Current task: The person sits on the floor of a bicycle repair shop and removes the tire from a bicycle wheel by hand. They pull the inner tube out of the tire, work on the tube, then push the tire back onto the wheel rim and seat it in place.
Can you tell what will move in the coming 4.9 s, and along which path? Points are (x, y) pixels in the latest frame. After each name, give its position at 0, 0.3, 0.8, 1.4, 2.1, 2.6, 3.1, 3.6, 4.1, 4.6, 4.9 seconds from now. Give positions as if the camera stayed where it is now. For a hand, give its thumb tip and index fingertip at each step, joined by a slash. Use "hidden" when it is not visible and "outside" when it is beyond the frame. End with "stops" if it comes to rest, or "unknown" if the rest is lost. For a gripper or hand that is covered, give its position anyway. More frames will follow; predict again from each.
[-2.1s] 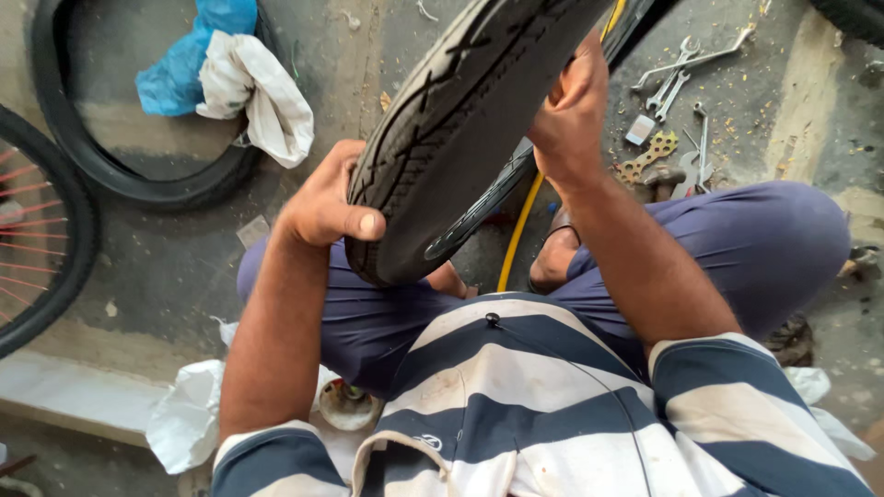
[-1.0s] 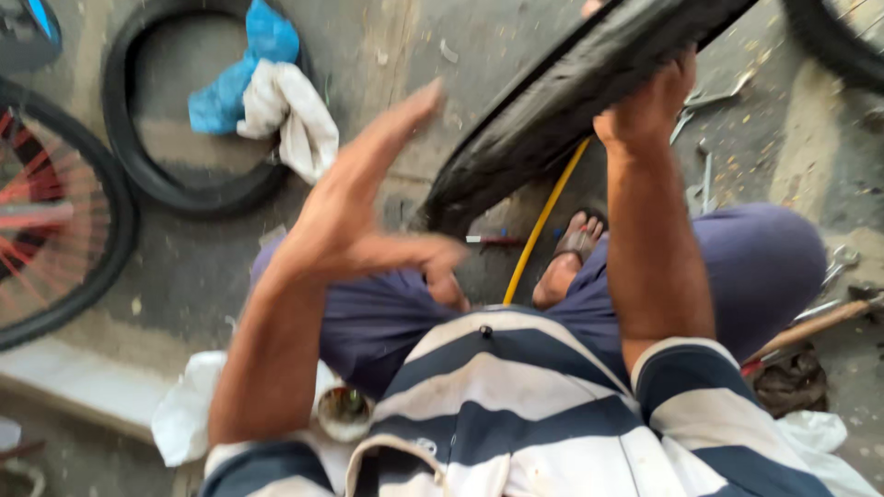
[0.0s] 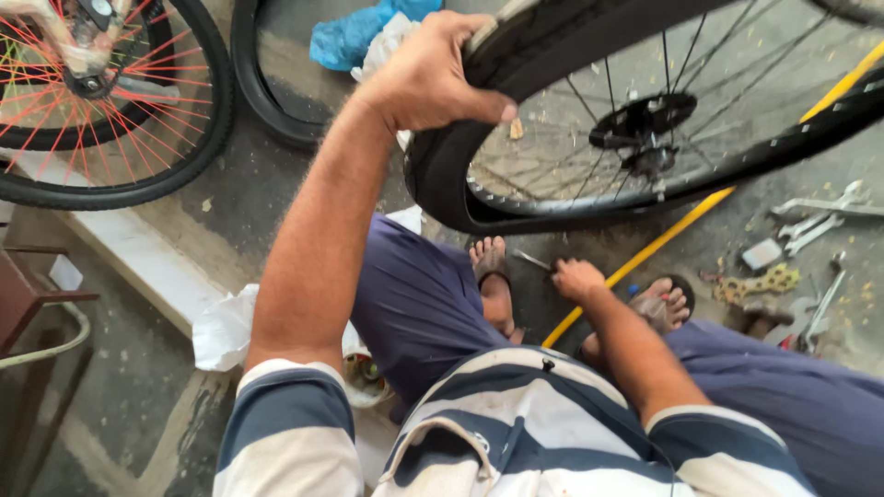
bicycle wheel with wide black tire: (642, 121) (645, 112) (657, 136) (678, 136) (670, 148) (683, 156) (674, 155) (693, 154) (741, 177) (695, 174) (699, 190)
flat screwdriver with dark red handle: (550, 268) (561, 263) (572, 177) (580, 202) (590, 206) (594, 214) (551, 278) (661, 251) (685, 220) (831, 213) (820, 212)
left hand: (503, 115)/(512, 68) (497, 112)/(515, 56) (488, 150)/(505, 93) (504, 158)/(512, 111) (512, 172)/(516, 125) (532, 184)/(541, 135) (530, 165)/(542, 126) (524, 187)/(532, 128) (687, 181)/outside (708, 136)/(691, 56) (726, 154)/(725, 70)
right hand: (545, 279)/(551, 281) (547, 260)/(554, 250) (570, 163)/(558, 159) (558, 166)/(552, 176) (573, 164)/(560, 177) (579, 181)/(569, 191) (536, 201)/(532, 226) (653, 157)/(657, 140) (679, 143)/(676, 113) (814, 117)/(802, 124) (858, 115)/(805, 125)

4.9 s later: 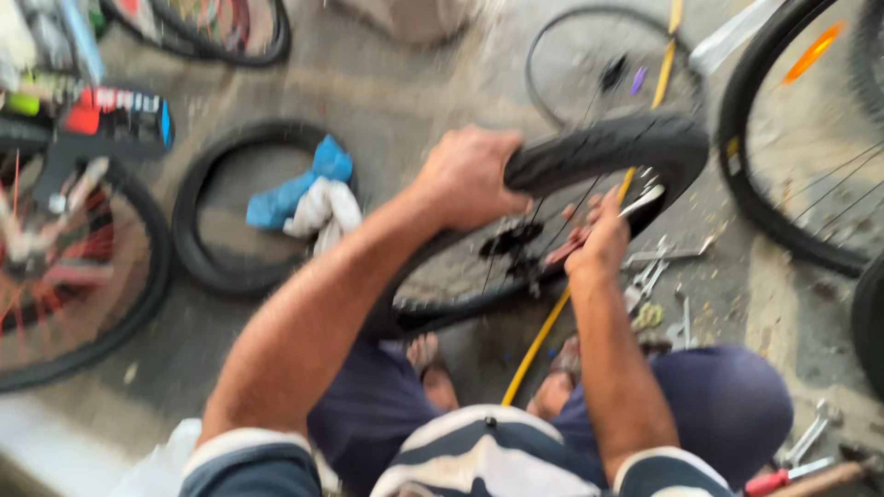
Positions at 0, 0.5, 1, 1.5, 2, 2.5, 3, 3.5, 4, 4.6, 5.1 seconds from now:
bicycle wheel with wide black tire: (525, 232) (512, 228) (493, 223) (499, 220) (510, 224) (522, 226) (530, 230) (530, 239) (548, 216) (574, 203) (569, 198)
flat screwdriver with dark red handle: (597, 232) (576, 241) (413, 286) (431, 271) (384, 312) (453, 269) (410, 332) (361, 314) (393, 270) (410, 311) (495, 252)
left hand: (528, 207)/(511, 165) (382, 240)/(390, 201) (363, 248)/(369, 216) (400, 239)/(387, 223) (424, 232)/(414, 213) (434, 234)/(426, 208) (445, 232)/(438, 210) (462, 245)/(450, 223) (494, 219)/(495, 156) (465, 215)/(464, 128) (504, 193)/(495, 141)
right hand: (617, 187)/(596, 199) (586, 219)/(590, 206) (407, 287)/(406, 294) (419, 273)/(417, 271) (388, 278)/(385, 282) (434, 270)/(433, 265) (408, 277)/(401, 292) (371, 265)/(367, 286) (397, 232)/(389, 242) (398, 277)/(397, 282) (480, 231)/(476, 209)

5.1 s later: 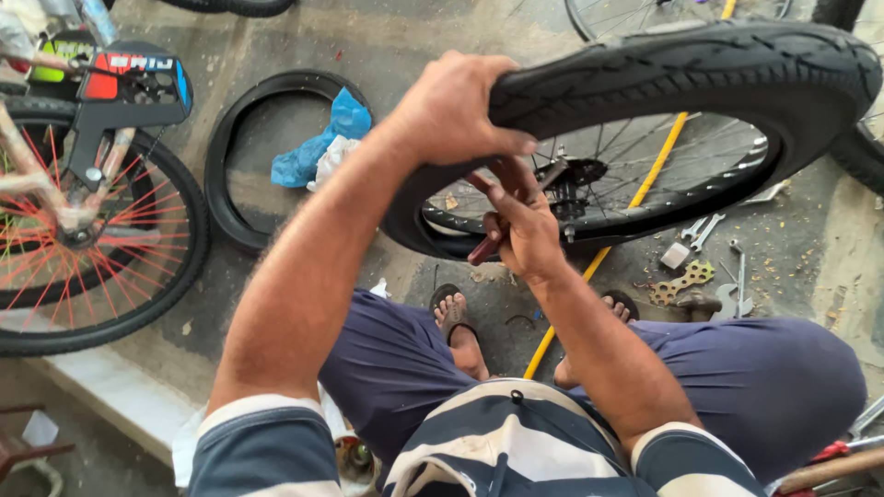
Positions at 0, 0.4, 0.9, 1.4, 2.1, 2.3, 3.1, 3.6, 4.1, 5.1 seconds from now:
bicycle wheel with wide black tire: (601, 152) (542, 158) (538, 154) (540, 157) (562, 163) (573, 167) (552, 173) (537, 165) (536, 165) (548, 165)
flat screwdriver with dark red handle: (517, 214) (460, 218) (461, 190) (400, 273) (379, 272) (471, 263) (467, 250) (453, 233) (457, 220) (421, 287)
left hand: (523, 149)/(512, 85) (433, 152)/(423, 116) (440, 158)/(428, 125) (463, 159)/(457, 135) (516, 148)/(504, 114) (496, 153)/(490, 119) (487, 160)/(475, 112) (411, 194)/(402, 166) (415, 193)/(408, 168) (436, 187)/(435, 162)
right hand: (500, 191)/(496, 166) (451, 219)/(443, 218) (441, 188)/(435, 197) (411, 211)/(401, 227) (353, 245)/(353, 259) (448, 225)/(450, 219) (448, 250)/(448, 243) (446, 232)/(442, 231) (447, 224)/(448, 222) (414, 245)/(410, 259)

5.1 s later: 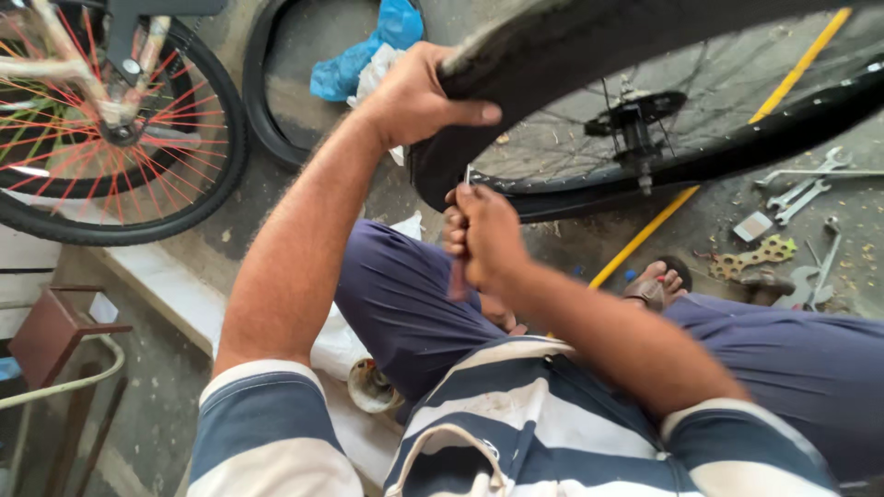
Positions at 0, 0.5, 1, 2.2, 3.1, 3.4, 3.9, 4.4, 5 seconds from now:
bicycle wheel with wide black tire: (638, 108) (643, 106) (662, 112) (654, 101) (664, 96) (671, 100) (678, 94) (642, 100) (613, 104)
flat screwdriver with dark red handle: (461, 232) (421, 220) (434, 197) (548, 210) (502, 228) (449, 221) (478, 221) (512, 208) (569, 278)
left hand: (495, 122)/(497, 90) (517, 138)/(493, 38) (510, 149)/(517, 84) (519, 134)/(526, 53) (534, 124)/(523, 56) (542, 128)/(541, 75) (563, 117)/(537, 62) unknown
right hand: (459, 185)/(453, 200) (432, 176)/(416, 189) (434, 175)/(404, 184) (531, 208)/(533, 208) (493, 206)/(489, 226) (444, 195)/(422, 207) (459, 194)/(454, 211) (485, 217)/(488, 227) (553, 211)/(565, 205)

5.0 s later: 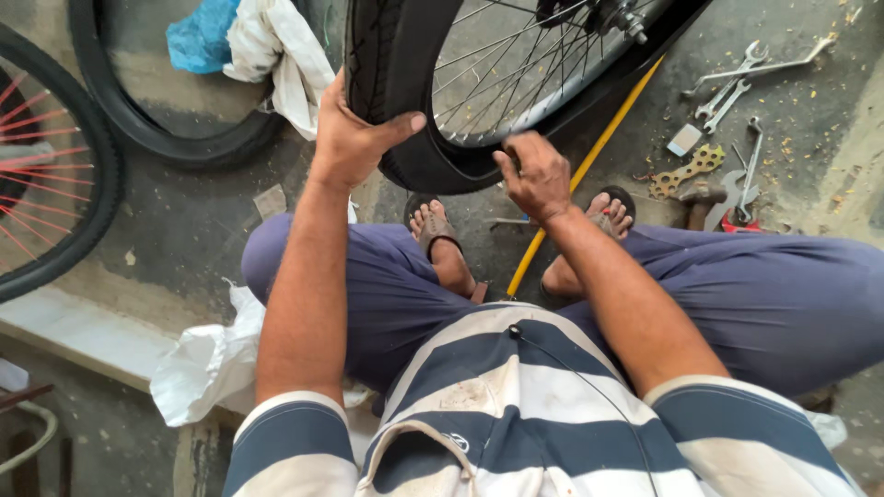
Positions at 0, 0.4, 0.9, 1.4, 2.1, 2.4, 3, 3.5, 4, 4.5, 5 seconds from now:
bicycle wheel with wide black tire: (532, 34) (507, 41) (497, 47) (534, 18) outside outside (475, 50) (488, 41) stops
blue plastic bag: (202, 37) (202, 37) (202, 37) (202, 37) (202, 37) (202, 37) (202, 37) (202, 37) (207, 6) (198, 16) (181, 45)
off-white cloth rag: (280, 52) (280, 52) (280, 52) (280, 52) (280, 52) (280, 52) (280, 52) (279, 54) (299, 81) stops
left hand: (420, 123)/(396, 64) (394, 118)/(388, 71) (386, 108)/(382, 68) (439, 51)/outside outside outside (385, 112)/(308, 113) (291, 60)/(263, 45) outside (169, 45)/(162, 42) outside
right hand: (489, 164)/(500, 155) (444, 167)/(437, 141) (453, 170)/(443, 148) (475, 122)/(470, 99) (475, 93)/(482, 32) (453, 183)/(469, 127) (494, 218)/(492, 179) (508, 218)/(494, 171) (515, 228)/(506, 189) stops

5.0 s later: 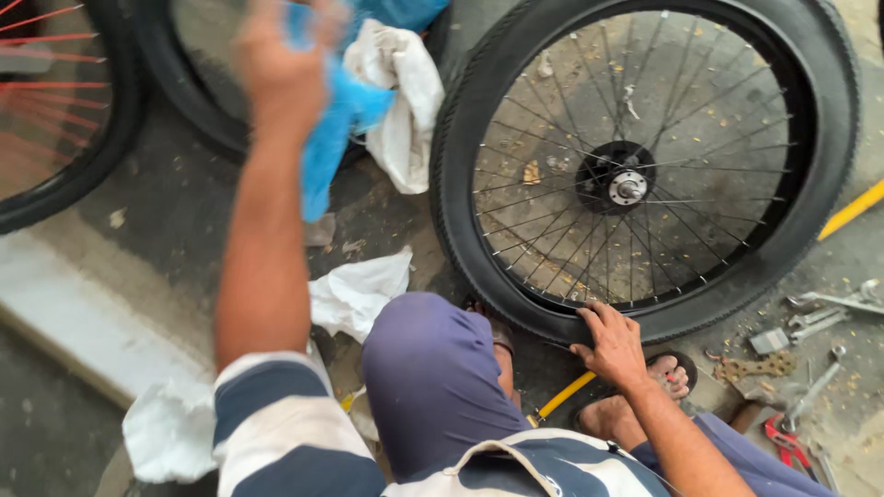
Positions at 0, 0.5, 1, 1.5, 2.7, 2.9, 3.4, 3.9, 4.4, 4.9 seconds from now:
blue plastic bag: (329, 104) (395, 21) hidden outside (280, 478) (406, 410) (380, 393) outside outside outside
blue plastic bag: (416, 325) (416, 325) (416, 325) (416, 325) (416, 325) (416, 325) (428, 305) (372, 354) (392, 371) (421, 354)
left hand: (322, 12)/outside outside (197, 57)/(198, 63) (701, 342)/(668, 263) (384, 299)/(392, 284) (447, 356)/(454, 341) (431, 345)/(436, 338) (334, 381)/(333, 361) (302, 434)/(262, 381) (407, 380)/(398, 368)
right hand: (571, 349)/(579, 304) (568, 353)/(572, 309) (559, 330)/(582, 274) (678, 377)/(702, 259) (560, 408)/(571, 383) (594, 393)/(601, 371) (570, 411)/(571, 381) (415, 458)/(394, 449) (412, 415)/(380, 375) (416, 418)/(386, 395)

